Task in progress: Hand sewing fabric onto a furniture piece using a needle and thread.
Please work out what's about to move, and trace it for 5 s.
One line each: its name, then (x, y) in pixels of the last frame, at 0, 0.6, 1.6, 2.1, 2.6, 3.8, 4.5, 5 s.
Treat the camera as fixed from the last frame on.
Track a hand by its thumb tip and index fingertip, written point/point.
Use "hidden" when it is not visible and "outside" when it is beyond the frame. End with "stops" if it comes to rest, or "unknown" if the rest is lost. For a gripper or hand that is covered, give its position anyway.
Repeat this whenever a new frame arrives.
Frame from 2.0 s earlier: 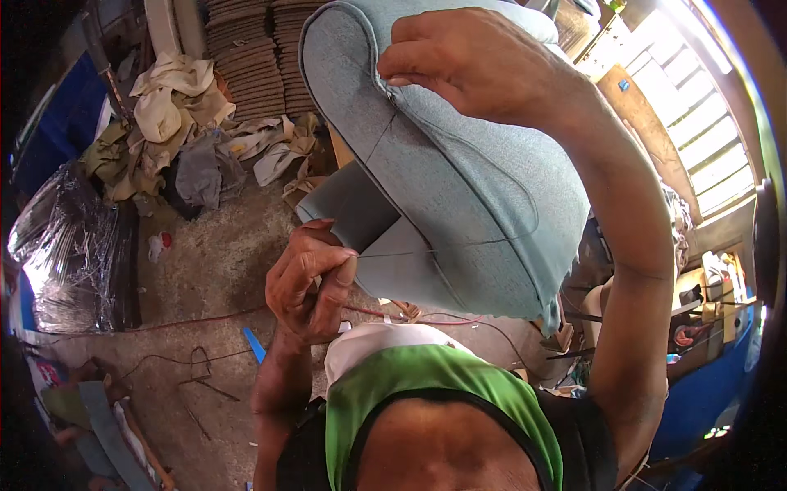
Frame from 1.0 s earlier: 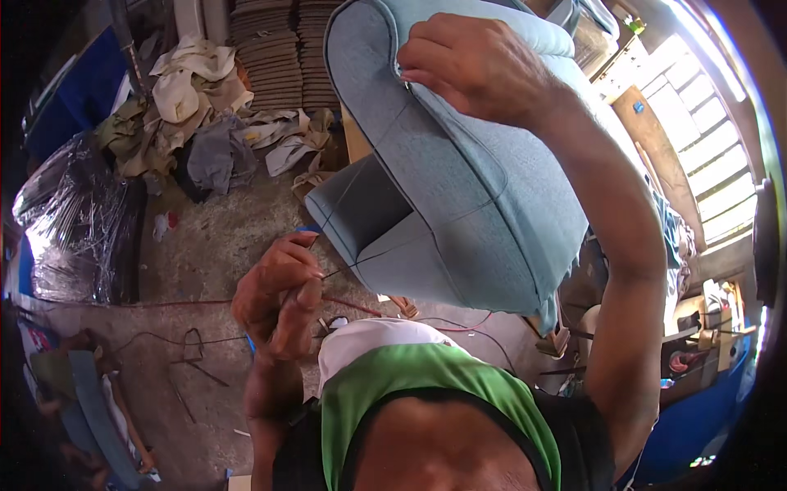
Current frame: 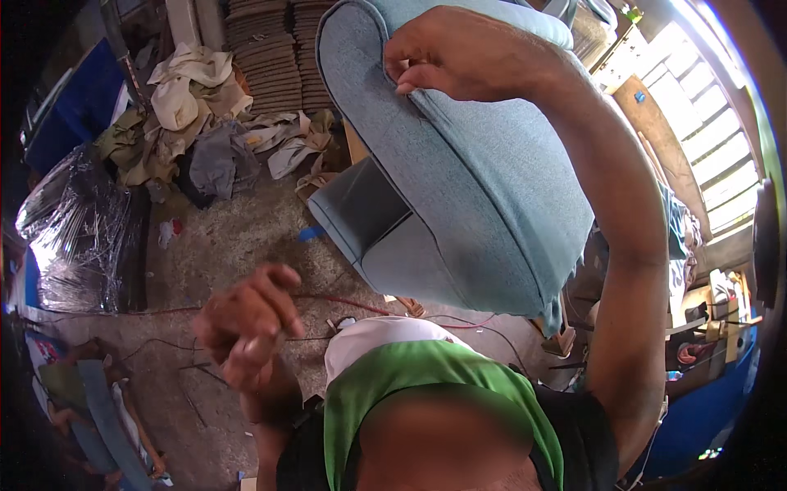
curved sewing needle: (406, 86) (410, 87) hidden hidden hidden (421, 96) (420, 105) (406, 93)
dark sewing thread: (350, 203) (373, 235) (570, 194) (630, 291) hidden (508, 166) (511, 173) (379, 182)
left hand: (259, 337)/(262, 334) outside (488, 227)/(497, 162) (569, 280)/(580, 270) (548, 249)/(566, 236) (578, 285)/(589, 253) (575, 287)/(593, 259) (243, 487)/(211, 466)
right hand: (404, 82)/(411, 72) (427, 89)/(415, 67) (713, 335)/(710, 332) (717, 345)/(705, 336) (711, 162)/(713, 138) (411, 77)/(428, 72) (460, 101)/(426, 76) (403, 87)/(426, 75)

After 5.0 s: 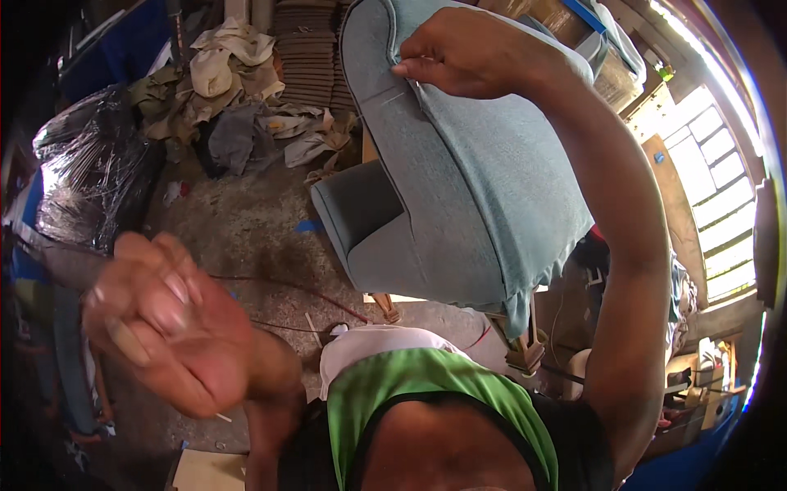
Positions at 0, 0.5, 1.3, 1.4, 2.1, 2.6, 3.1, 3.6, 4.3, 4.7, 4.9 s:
curved sewing needle: (407, 77) (422, 113) hidden hidden (429, 89) (414, 83) (412, 87) (419, 95) stops
dark sewing thread: (350, 113) (274, 161) (509, 178) (558, 172) (532, 157) (489, 136) (530, 227) (535, 240) (537, 242) stops
left hand: (133, 345)/(114, 292) (104, 366)/(56, 264) (427, 170)/(419, 113) (524, 203)/(543, 163) (527, 243)/(542, 230) (522, 248)/(535, 232) (477, 269)/(485, 247) (482, 280)/(492, 266) (463, 282)/(472, 270) (484, 286)/(497, 270) (477, 287)/(493, 272)
right hand: (404, 71)/(429, 67) (431, 116)/(428, 98) (651, 242)/(628, 243) (736, 342)/(732, 308) (443, 72)/(450, 65) (416, 71)/(418, 64) (407, 66)/(413, 57) (421, 80)/(430, 80) (417, 81)/(427, 75) (419, 85)/(431, 80) (423, 86)/(430, 81)

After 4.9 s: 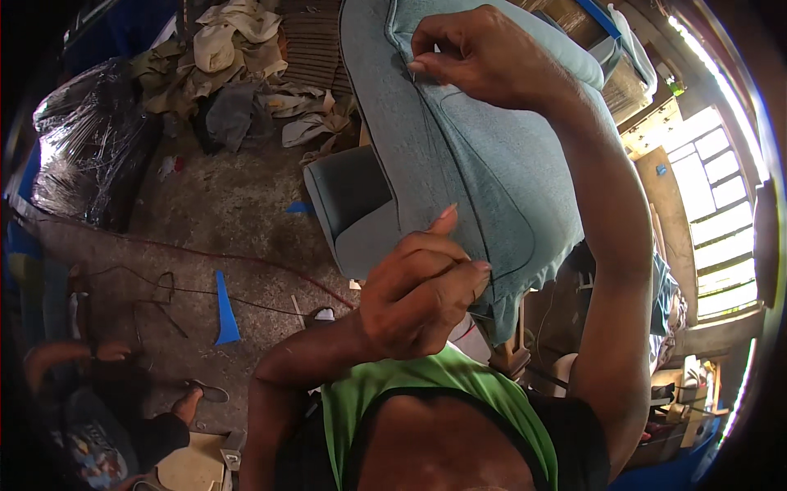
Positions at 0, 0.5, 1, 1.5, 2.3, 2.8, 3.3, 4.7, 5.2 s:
curved sewing needle: (413, 76) (417, 85) (419, 74) (414, 79) hidden hidden hidden (426, 89) (425, 99)
dark sewing thread: (534, 245) (470, 236) (347, 163) (270, 134) (283, 133) (560, 175) hidden (490, 225) (481, 234)
left hand: (464, 285)/(483, 269) (337, 248)/(346, 237) (172, 366)/(138, 296) unknown
right hand: (421, 63)/(430, 59) (405, 82)/(415, 80) (413, 61)/(425, 60) (391, 70)/(409, 69) (432, 112)/(447, 115) unknown

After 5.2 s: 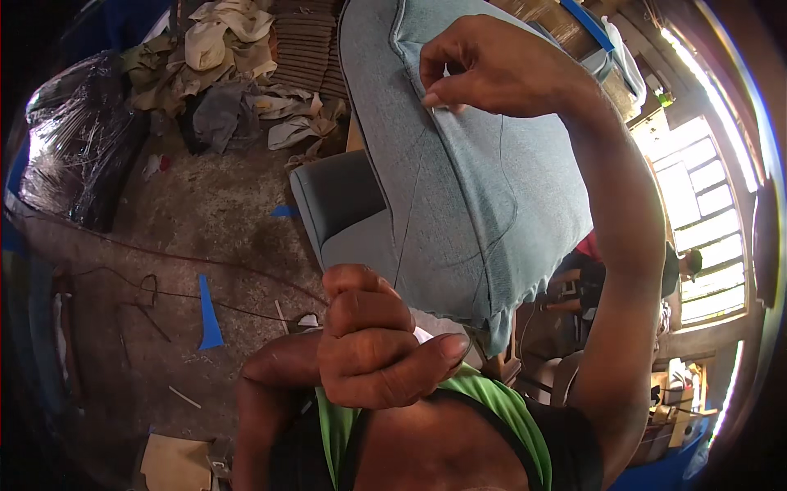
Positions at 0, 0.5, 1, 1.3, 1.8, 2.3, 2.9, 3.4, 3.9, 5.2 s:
curved sewing needle: (432, 110) (435, 109) (430, 103) (450, 156) (450, 156) hidden hidden hidden hidden hidden
dark sewing thread: (486, 249) (468, 233) (394, 212) (311, 30) (279, 1) (283, 23) (288, 46) (345, 103) (414, 112) (393, 107)
left hand: (460, 338)/(466, 344) (395, 339)/(401, 330) (239, 267)/(215, 257) (115, 22)/outside (109, 95)/(165, 35) unknown
right hand: (424, 96)/(442, 96) (447, 101)/(447, 93) (410, 85)/(432, 89) (482, 99)/(489, 96) (449, 205)/(485, 154) (483, 195)/(490, 155) (427, 146)/(435, 139) (448, 130)/(453, 121) (602, 420)/(571, 412) (549, 384)/(517, 381)

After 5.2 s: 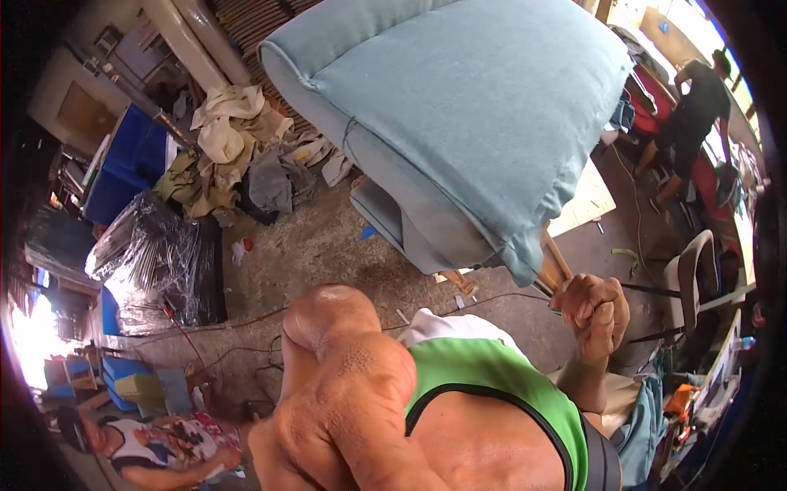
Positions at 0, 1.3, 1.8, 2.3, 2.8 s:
dark sewing thread: (348, 129) (386, 134) (388, 130) (397, 130) (360, 131)
left hand: outside (476, 174)/(445, 123) (496, 184)/(459, 128) (486, 160)/(465, 129) (648, 426)/(648, 427)

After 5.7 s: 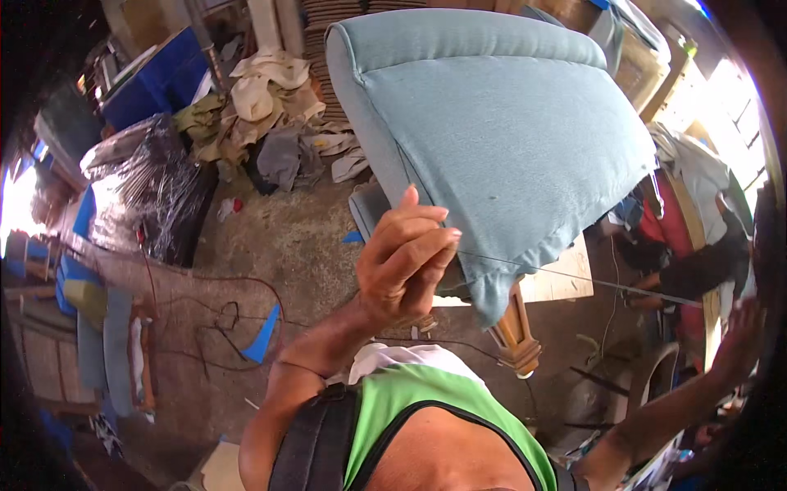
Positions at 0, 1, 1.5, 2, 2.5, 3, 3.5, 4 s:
curved sewing needle: hidden (400, 125) (402, 132) (400, 127) (401, 126) (403, 131) (402, 130) (416, 145)
dark sewing thread: (553, 273) (483, 224) (473, 231) (417, 235) (343, 200) (304, 200) (299, 208) (299, 180)
left hand: (454, 245)/(459, 234) (421, 290)/(419, 276) (398, 287)/(393, 273) (326, 264)/(329, 246) (231, 328)/(253, 324) (190, 321)/(191, 296) (183, 316)/(180, 284) (161, 297)/(153, 249)
right hand: (746, 278)/(753, 260) (392, 111)/(410, 107) (390, 118)/(405, 110) (410, 126)/(413, 116) (390, 114)/(403, 110) (401, 119)/(414, 113) (396, 112)/(407, 104) (399, 123)/(405, 113)

